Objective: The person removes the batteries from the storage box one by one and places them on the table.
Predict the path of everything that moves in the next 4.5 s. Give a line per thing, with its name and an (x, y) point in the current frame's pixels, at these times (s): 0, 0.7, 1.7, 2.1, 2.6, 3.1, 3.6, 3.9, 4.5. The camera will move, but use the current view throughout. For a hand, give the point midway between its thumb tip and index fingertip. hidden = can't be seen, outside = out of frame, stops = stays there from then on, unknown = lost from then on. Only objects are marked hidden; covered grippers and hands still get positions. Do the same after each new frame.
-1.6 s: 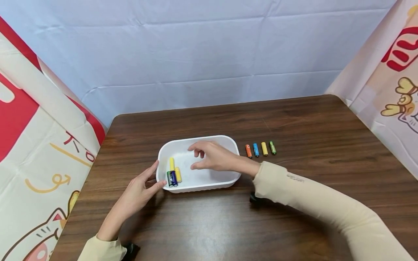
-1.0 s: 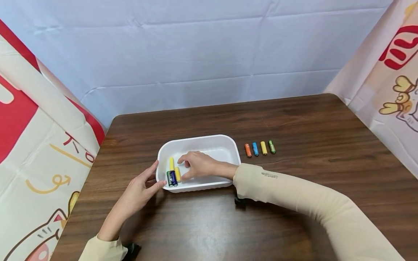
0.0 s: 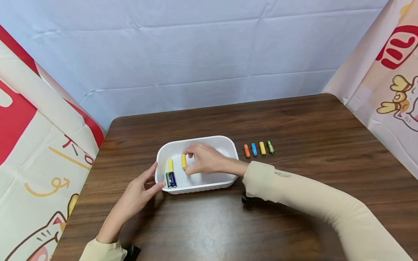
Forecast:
yellow battery: (184, 162) (269, 122) (278, 146) stops
right hand: (191, 166) (273, 125) (283, 147) (282, 146) (278, 137) (220, 132) (180, 160) (178, 174) (178, 180)

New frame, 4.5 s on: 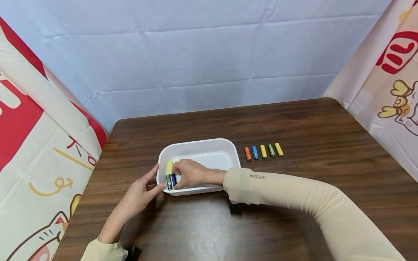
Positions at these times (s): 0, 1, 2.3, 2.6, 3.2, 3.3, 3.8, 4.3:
dark blue battery: (174, 180) (175, 177) (290, 125) (291, 142) (287, 149) stops
right hand: (179, 182) (181, 181) (295, 128) (297, 143) (293, 149) (292, 149) (292, 148) (279, 137)

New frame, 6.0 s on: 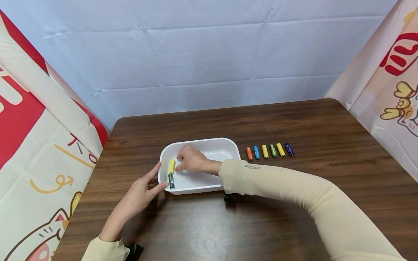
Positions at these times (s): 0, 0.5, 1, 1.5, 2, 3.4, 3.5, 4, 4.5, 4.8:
light yellow battery: (172, 166) (172, 166) (171, 165) (171, 164) (172, 163) (264, 116) (274, 116) (300, 137) (298, 148) (298, 148)
right hand: (183, 168) (183, 170) (181, 170) (179, 170) (180, 170) (269, 122) (279, 121) (305, 138) (303, 147) (304, 148)

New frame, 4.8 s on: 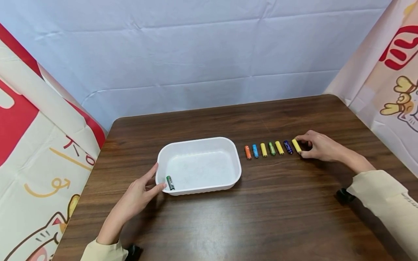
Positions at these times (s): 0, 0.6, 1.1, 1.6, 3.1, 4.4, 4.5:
green and black battery: (170, 183) (170, 183) (170, 183) (170, 183) (170, 183) (181, 158) (189, 150)
right hand: (303, 145) (302, 145) (284, 137) (220, 150) (177, 181) (187, 162) (195, 154)

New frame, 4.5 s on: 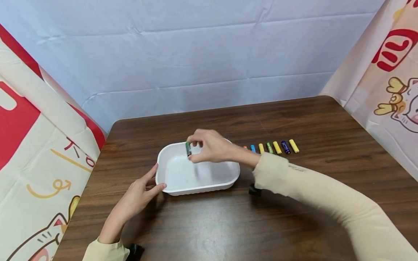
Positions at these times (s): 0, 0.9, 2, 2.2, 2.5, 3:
green and black battery: (189, 149) (291, 117) (301, 145) stops
right hand: (194, 154) (295, 121) (306, 144) stops

